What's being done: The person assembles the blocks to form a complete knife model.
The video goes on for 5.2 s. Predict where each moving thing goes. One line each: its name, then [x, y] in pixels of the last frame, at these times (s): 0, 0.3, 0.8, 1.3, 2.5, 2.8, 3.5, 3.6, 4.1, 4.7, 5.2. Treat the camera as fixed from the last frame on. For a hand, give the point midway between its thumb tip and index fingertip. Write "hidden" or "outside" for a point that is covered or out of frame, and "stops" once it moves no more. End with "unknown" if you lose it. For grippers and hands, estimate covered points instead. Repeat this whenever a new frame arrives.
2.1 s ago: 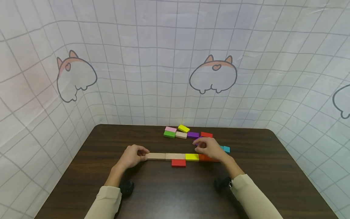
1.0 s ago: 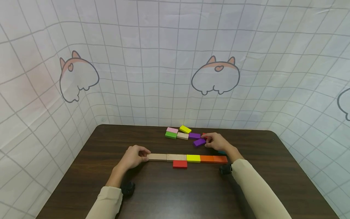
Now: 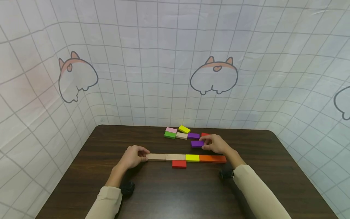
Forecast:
purple block: [197, 144] [199, 144] [203, 151] [204, 162] [200, 167] [199, 166] [195, 164] stops
right hand: [199, 143] [201, 144] [205, 151] [206, 161] [203, 164] [202, 164] [198, 162] stops

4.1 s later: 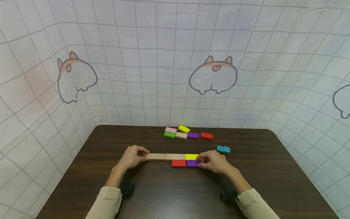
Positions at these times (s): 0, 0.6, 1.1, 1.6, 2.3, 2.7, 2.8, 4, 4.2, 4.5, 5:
red block: [207, 136] [207, 136] [207, 136] [207, 136] [207, 136] [207, 136] [207, 136] [208, 138] [210, 139] [212, 143] [215, 154]
right hand: [196, 162] [195, 161] [195, 161] [202, 147] [209, 136] [208, 134] [208, 134] [210, 137] [211, 139] [214, 143] [216, 153]

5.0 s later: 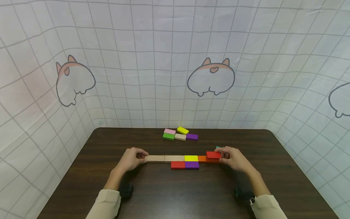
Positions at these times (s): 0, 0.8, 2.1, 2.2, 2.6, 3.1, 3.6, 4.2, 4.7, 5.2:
red block: [214, 155] [212, 163] [209, 168] [209, 168] [207, 166] stops
right hand: [215, 154] [213, 161] [211, 166] [211, 166] [209, 165] [208, 163] [208, 163] [208, 162] [209, 154] [199, 143]

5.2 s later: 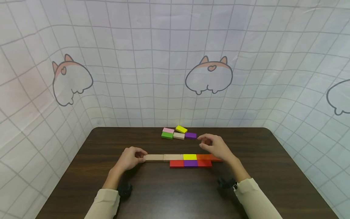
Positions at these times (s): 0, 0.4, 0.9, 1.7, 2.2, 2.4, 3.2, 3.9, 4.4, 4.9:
purple block: [190, 136] [190, 136] [190, 136] [191, 138] [193, 142] [194, 142] [196, 151] [194, 168] [190, 174] [189, 175]
right hand: [197, 141] [194, 135] [193, 134] [193, 138] [195, 140] [196, 140] [198, 150] [196, 165] [192, 171] [192, 172]

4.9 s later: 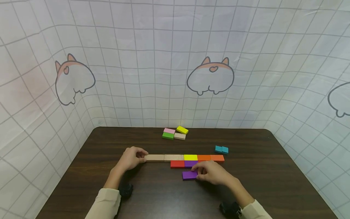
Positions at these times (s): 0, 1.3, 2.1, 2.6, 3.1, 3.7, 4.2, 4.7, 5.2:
purple block: [190, 175] [181, 172] [178, 171] stops
right hand: [193, 172] [184, 169] [182, 168] [182, 168] [181, 168] [184, 145] [183, 137] [182, 136] [185, 140]

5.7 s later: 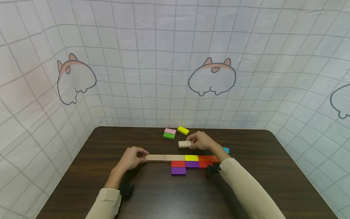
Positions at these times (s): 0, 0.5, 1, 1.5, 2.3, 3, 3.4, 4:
short plain wooden block: [185, 144] [193, 153] [197, 165] [196, 172] stops
right hand: [187, 143] [196, 154] [200, 164] [199, 171] [198, 171] [197, 170] stops

